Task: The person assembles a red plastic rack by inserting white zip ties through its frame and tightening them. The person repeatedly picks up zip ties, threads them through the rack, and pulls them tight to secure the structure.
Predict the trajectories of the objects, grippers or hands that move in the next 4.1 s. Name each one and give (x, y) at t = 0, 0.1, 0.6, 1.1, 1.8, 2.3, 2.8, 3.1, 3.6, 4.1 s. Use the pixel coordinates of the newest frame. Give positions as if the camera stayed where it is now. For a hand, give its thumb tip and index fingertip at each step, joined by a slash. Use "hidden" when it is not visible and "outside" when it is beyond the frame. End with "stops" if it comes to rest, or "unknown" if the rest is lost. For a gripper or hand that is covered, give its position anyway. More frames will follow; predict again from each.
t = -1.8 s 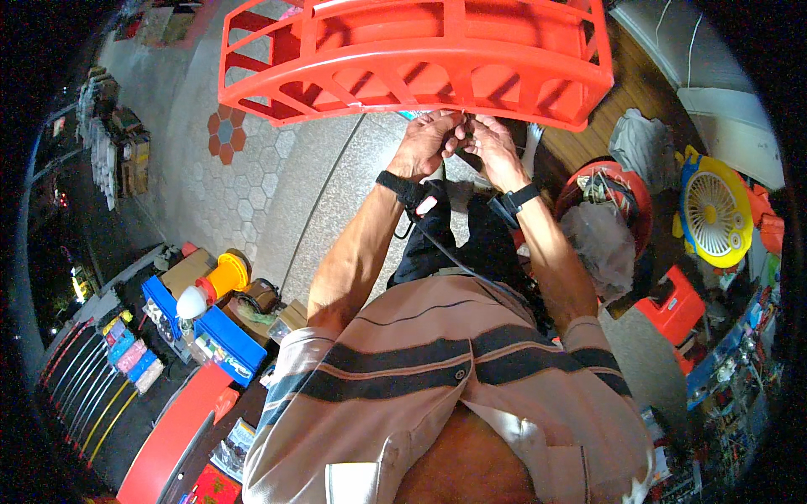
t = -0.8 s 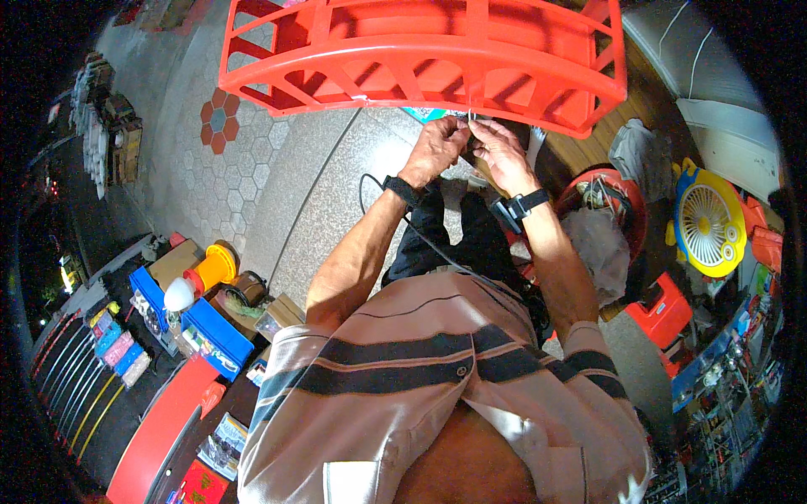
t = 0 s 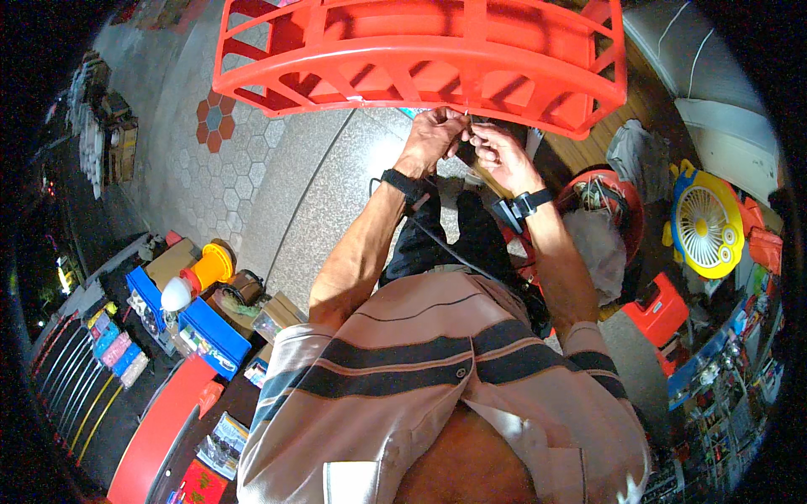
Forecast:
right hand: (479, 130)/(474, 134) (481, 129)/(475, 133) (478, 129)/(473, 134) (477, 129)/(472, 136) (478, 129)/(474, 135) (477, 126)/(472, 132) (475, 124)/(472, 130) (477, 118)/(472, 127) stops

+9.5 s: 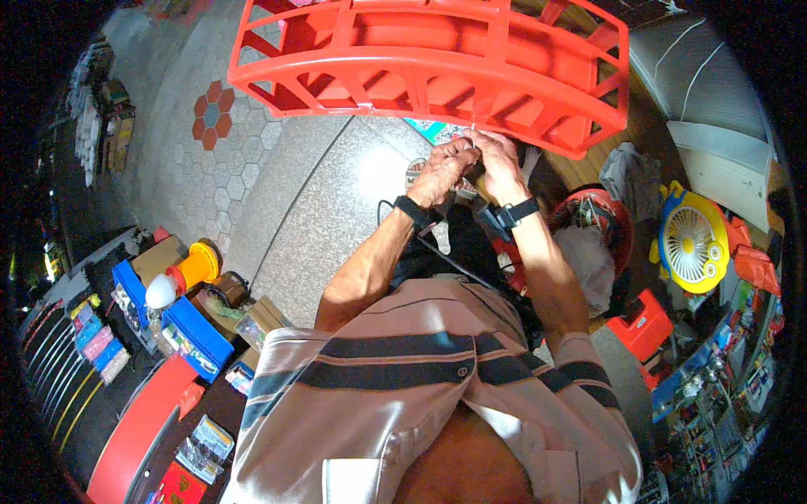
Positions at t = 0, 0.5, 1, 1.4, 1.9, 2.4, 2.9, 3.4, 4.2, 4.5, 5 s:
red plastic rack: (432, 66) (432, 66) (432, 66) (432, 66) (432, 66) (432, 66) (432, 66) (432, 66) (432, 66) (432, 66) (417, 53)
left hand: (476, 155)/(475, 161) (474, 149)/(473, 161) (474, 153)/(477, 161) (476, 149)/(475, 157) (473, 142)/(476, 146) (470, 123)/(463, 133) (474, 123)/(469, 133) (396, 162)/(402, 165) (321, 147)/(326, 147) (227, 85)/(239, 76) (254, 92)/(275, 91)
right hand: (472, 133)/(464, 132) (474, 134)/(465, 134) (468, 134)/(462, 134) (487, 138)/(494, 123) (480, 139)/(483, 128) (480, 137)/(483, 127) (481, 131)/(483, 135) (478, 139)/(484, 122) (472, 124)/(482, 120) (492, 136)/(487, 133) (522, 106)/(520, 105)

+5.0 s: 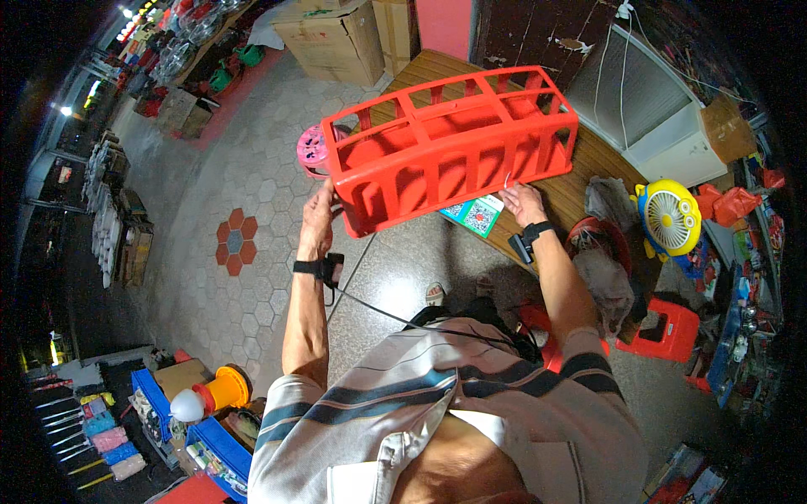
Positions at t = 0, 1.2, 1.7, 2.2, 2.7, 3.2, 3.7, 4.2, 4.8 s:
red plastic rack: (450, 149) (457, 150) (456, 151) (460, 148) (462, 153) (458, 161) stops
left hand: (330, 183)/(343, 188) (412, 232)/(415, 239) (431, 232)/(434, 239) (404, 215)/(408, 218) (422, 223)/(428, 227) (417, 217)/(423, 226) (410, 217)/(413, 225) (438, 262)/(441, 264) (518, 255)/(519, 254)
right hand: (514, 182)/(511, 183) (471, 212)/(468, 215) (470, 218)/(472, 213) (484, 216)/(485, 210) (500, 219)/(501, 216) (495, 227)/(497, 221) (486, 226)/(484, 229) (529, 225)/(534, 230) (521, 234)/(524, 235)

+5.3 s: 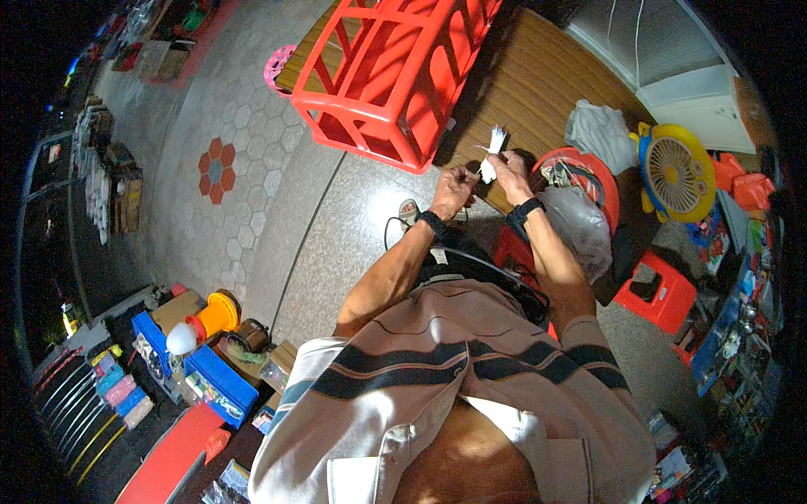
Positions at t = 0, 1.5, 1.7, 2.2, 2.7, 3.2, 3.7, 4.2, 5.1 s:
white zip tie: (444, 169) (375, 172) (381, 164) (383, 160) (385, 159) (380, 157) (385, 152) (382, 155) (368, 156)
left hand: (476, 178)/(476, 181) (373, 180)/(379, 175) (378, 171)/(384, 167) (379, 166)/(386, 163) (381, 163)/(387, 162) (383, 163)/(386, 160) (382, 162)/(387, 161) (377, 166)/(383, 161) (372, 163)/(372, 156)
right hand: (489, 154)/(495, 156) (389, 177)/(395, 184) (400, 183)/(402, 189) (400, 189)/(402, 195) (400, 191)/(401, 195) (384, 160)/(377, 169) (388, 150)/(381, 155) (387, 153)/(385, 160) (383, 151)/(379, 148)

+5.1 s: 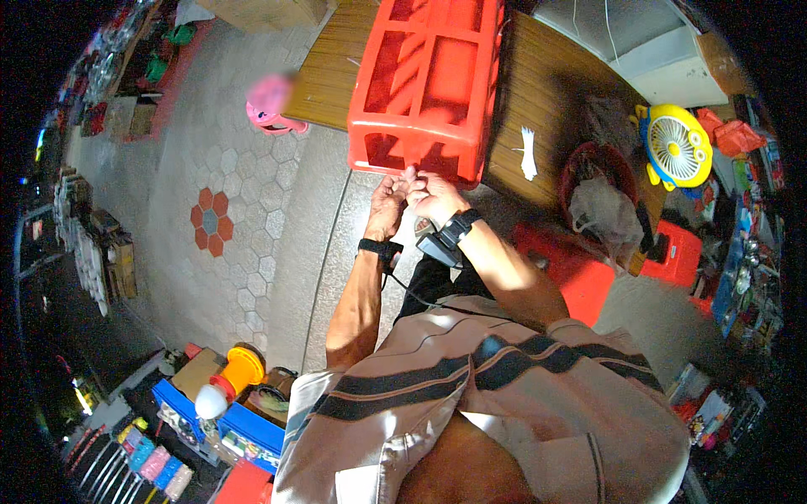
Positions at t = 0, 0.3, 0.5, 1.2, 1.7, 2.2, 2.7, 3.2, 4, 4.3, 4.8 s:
left hand: (408, 185)/(406, 177) (406, 192)/(407, 187) (403, 198)/(405, 197) (406, 195)/(409, 195) (407, 193)/(413, 195) stops
right hand: (416, 171)/(412, 168) (410, 174)/(407, 179) (407, 185)/(406, 194) (407, 180)/(409, 185) (412, 185)/(411, 191) (418, 189)/(412, 193) (420, 189)/(414, 190) (418, 190)/(413, 188) (416, 189)/(410, 190) (416, 187)/(411, 193) (415, 193)/(413, 198)

